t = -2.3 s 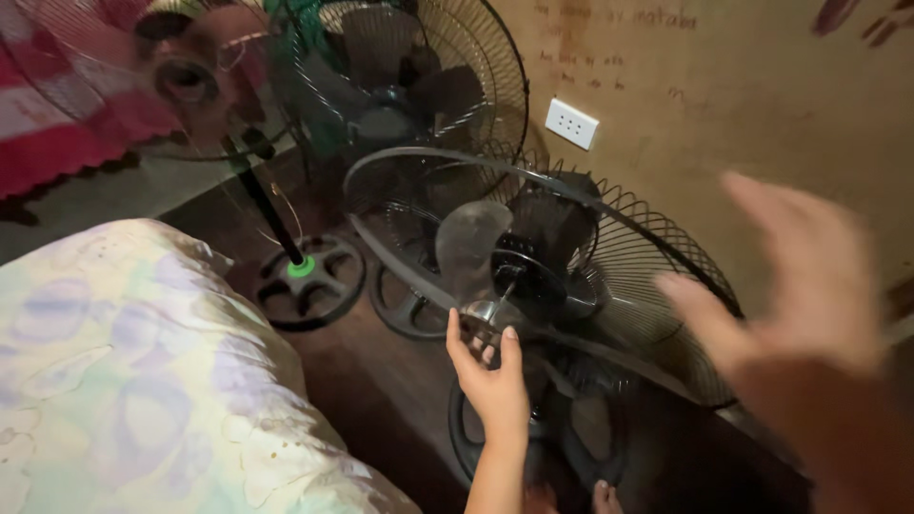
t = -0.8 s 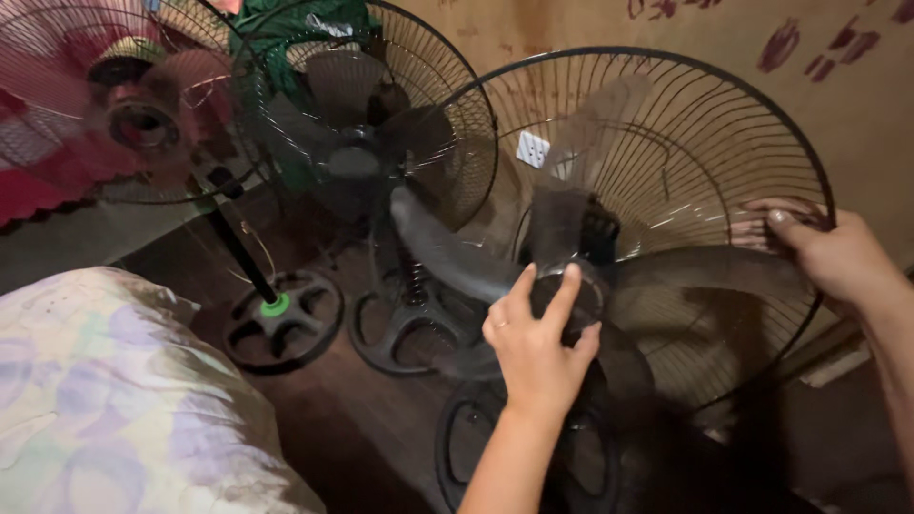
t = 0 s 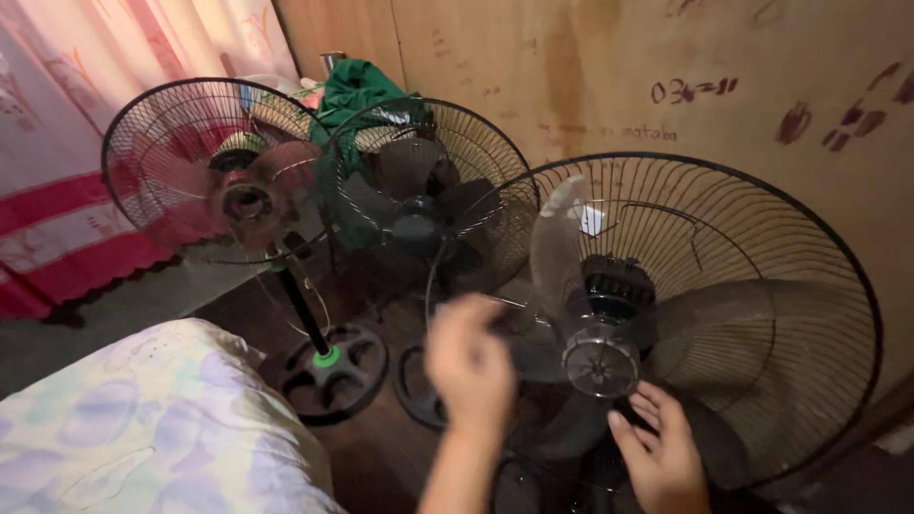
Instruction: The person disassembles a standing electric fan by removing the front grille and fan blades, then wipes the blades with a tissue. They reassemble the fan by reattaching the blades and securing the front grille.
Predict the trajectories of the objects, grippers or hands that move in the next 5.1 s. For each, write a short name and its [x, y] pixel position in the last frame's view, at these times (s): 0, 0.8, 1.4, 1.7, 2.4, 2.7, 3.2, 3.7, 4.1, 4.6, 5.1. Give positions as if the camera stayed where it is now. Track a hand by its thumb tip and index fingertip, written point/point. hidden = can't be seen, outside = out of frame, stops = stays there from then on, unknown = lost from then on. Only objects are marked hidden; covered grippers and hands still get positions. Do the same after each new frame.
translucent five-blade fan propeller: [600, 363] [662, 423] [642, 404] [648, 368] [653, 347] [655, 354] [647, 389] [638, 394] [636, 398] stops
black standing fan with open wire grille: [614, 300] [621, 341] [619, 338] [620, 315] [628, 305] [624, 315] [625, 327] [622, 335] stops
left hand: [484, 341]/[488, 315] [427, 397]/[413, 417] [442, 295]/[440, 288] [458, 265]/[444, 269] [476, 266]/[462, 279] [475, 281]/[460, 294] [445, 296]/[441, 307] [435, 303]/[433, 304] [414, 303]/[435, 299] [417, 307]/[431, 304] [415, 309]/[433, 306]
right hand: [614, 416]/[641, 386] [656, 447]/[697, 405] [605, 441]/[688, 381] [615, 407]/[692, 342] [618, 365]/[690, 332] [621, 364]/[687, 342] [605, 420]/[696, 367] [607, 436]/[679, 365] [622, 444]/[661, 361] [643, 452]/[636, 363] [661, 436]/[602, 372]

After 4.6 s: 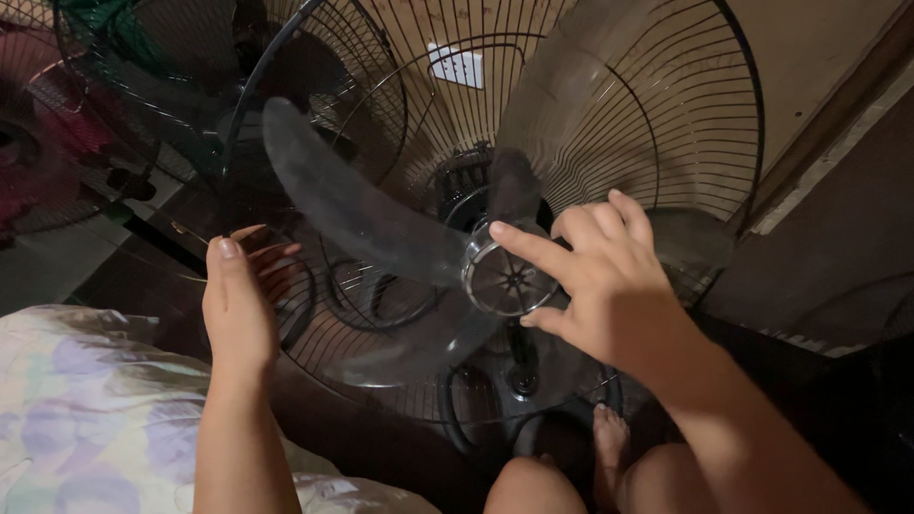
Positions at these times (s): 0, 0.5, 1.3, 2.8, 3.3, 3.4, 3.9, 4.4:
translucent five-blade fan propeller: [510, 271] [508, 276] [511, 277] [532, 291] [547, 286] [539, 283] [525, 295] [518, 295]
black standing fan with open wire grille: [486, 200] [490, 197] [481, 197] [472, 213] stops
left hand: [221, 240]/[262, 229] [223, 243]/[265, 231] [227, 251]/[267, 238] [494, 299]/[473, 294] [508, 313]/[485, 302] [502, 309]/[485, 304] [483, 316]/[467, 307] [476, 321]/[465, 301]
right hand: [530, 326]/[498, 231] [544, 304]/[458, 254] [580, 245]/[487, 232] [575, 310]/[567, 245] [596, 257]/[573, 228] [602, 255]/[594, 223] [545, 289]/[525, 281] [524, 279]/[518, 272]

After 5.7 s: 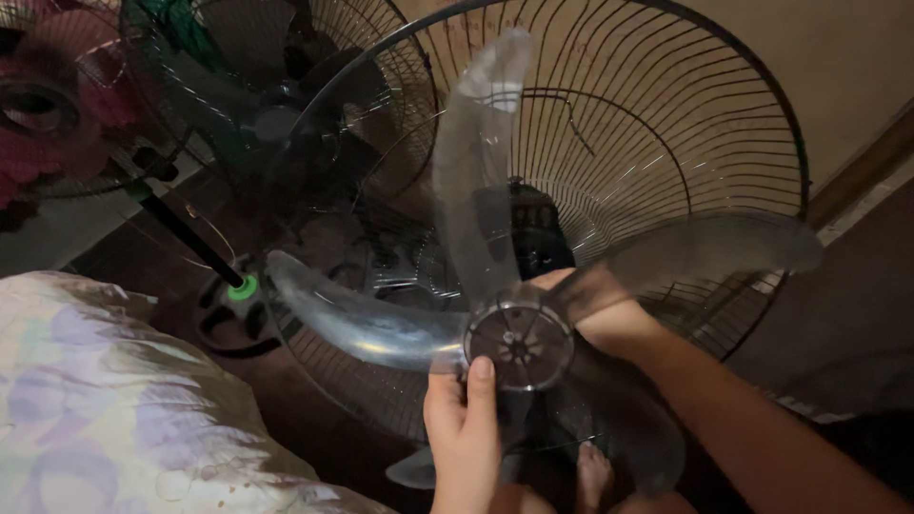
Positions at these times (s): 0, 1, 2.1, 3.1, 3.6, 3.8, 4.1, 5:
translucent five-blade fan propeller: [518, 341] [534, 347] [542, 353] [549, 356] [548, 348] [546, 350] [536, 352] [534, 357]
left hand: [483, 362]/[486, 344] [499, 366]/[500, 351] [510, 374]/[505, 353] [516, 372]/[494, 344] [516, 363]/[494, 334] [514, 364]/[495, 339] [505, 364]/[484, 339] [506, 371]/[487, 343]
right hand: [541, 326]/[527, 306] [549, 306]/[530, 307] [536, 311]/[516, 303] [536, 308]/[522, 305] [539, 303]/[523, 301] [538, 301]/[524, 298] [538, 308]/[528, 309] [532, 312]/[513, 306]

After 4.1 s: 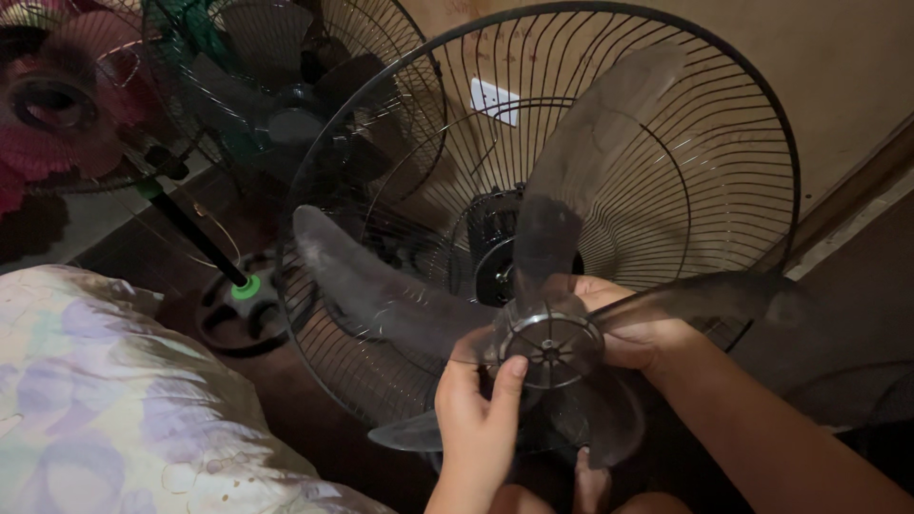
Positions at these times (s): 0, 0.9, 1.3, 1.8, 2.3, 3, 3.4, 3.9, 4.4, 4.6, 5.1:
translucent five-blade fan propeller: [550, 344] [548, 349] [548, 336] [553, 326] [547, 304] [548, 309] [544, 316] [546, 322] [544, 330] [546, 325] [531, 308]
left hand: [521, 355]/[499, 331] [521, 362]/[502, 335] [516, 349]/[504, 333] [528, 339]/[501, 319] [521, 317]/[500, 302] [527, 314]/[507, 298] [515, 328]/[500, 312] [518, 343]/[506, 322] [518, 354]/[507, 332] [524, 355]/[512, 333] [513, 329]/[506, 314]
right hand: [553, 302]/[542, 304] [547, 306]/[527, 300] [547, 305]/[530, 303] [565, 301]/[541, 303] [594, 340]/[555, 322] [574, 347]/[544, 323] [575, 311]/[561, 306] [553, 314]/[537, 301] [581, 291]/[553, 297] [596, 281]/[568, 292] [583, 267]/[567, 280]

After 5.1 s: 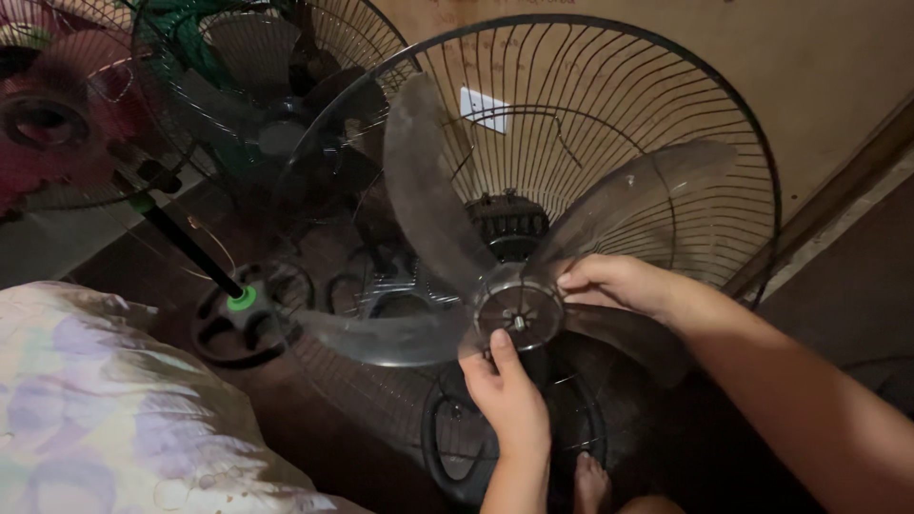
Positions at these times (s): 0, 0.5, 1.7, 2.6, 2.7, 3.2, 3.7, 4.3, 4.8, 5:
translucent five-blade fan propeller: [517, 313] [510, 306] [517, 323] [495, 279] stops
left hand: [499, 334]/[493, 319] [486, 325]/[460, 322] [569, 414]/[559, 392] [493, 324]/[448, 260] [493, 329]/[447, 257] [483, 336]/[451, 257] [482, 326]/[456, 255] [487, 325]/[453, 255] [487, 315]/[455, 257] [487, 311]/[454, 256]
right hand: [568, 271]/[553, 285] [693, 325]/[678, 320] unknown

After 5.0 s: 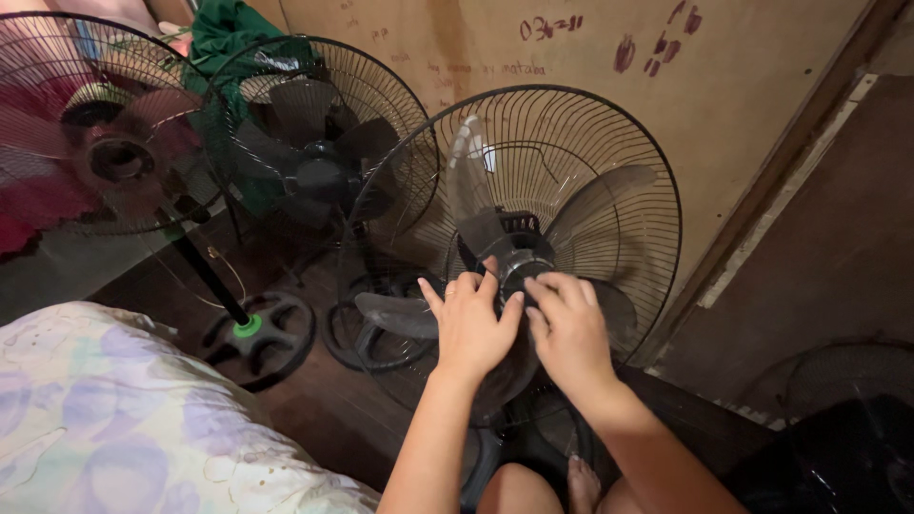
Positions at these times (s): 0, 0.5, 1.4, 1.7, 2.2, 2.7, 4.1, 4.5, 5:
left hand: [518, 299]/[489, 260] [514, 302]/[489, 259] [499, 299]/[491, 262] stops
right hand: [530, 310]/[531, 281] [525, 306]/[543, 278] [528, 324]/[525, 298] [520, 332]/[518, 307] [530, 322]/[536, 297] [535, 315]/[548, 286] [531, 321]/[516, 296] [518, 321]/[514, 307] [527, 311]/[537, 286]

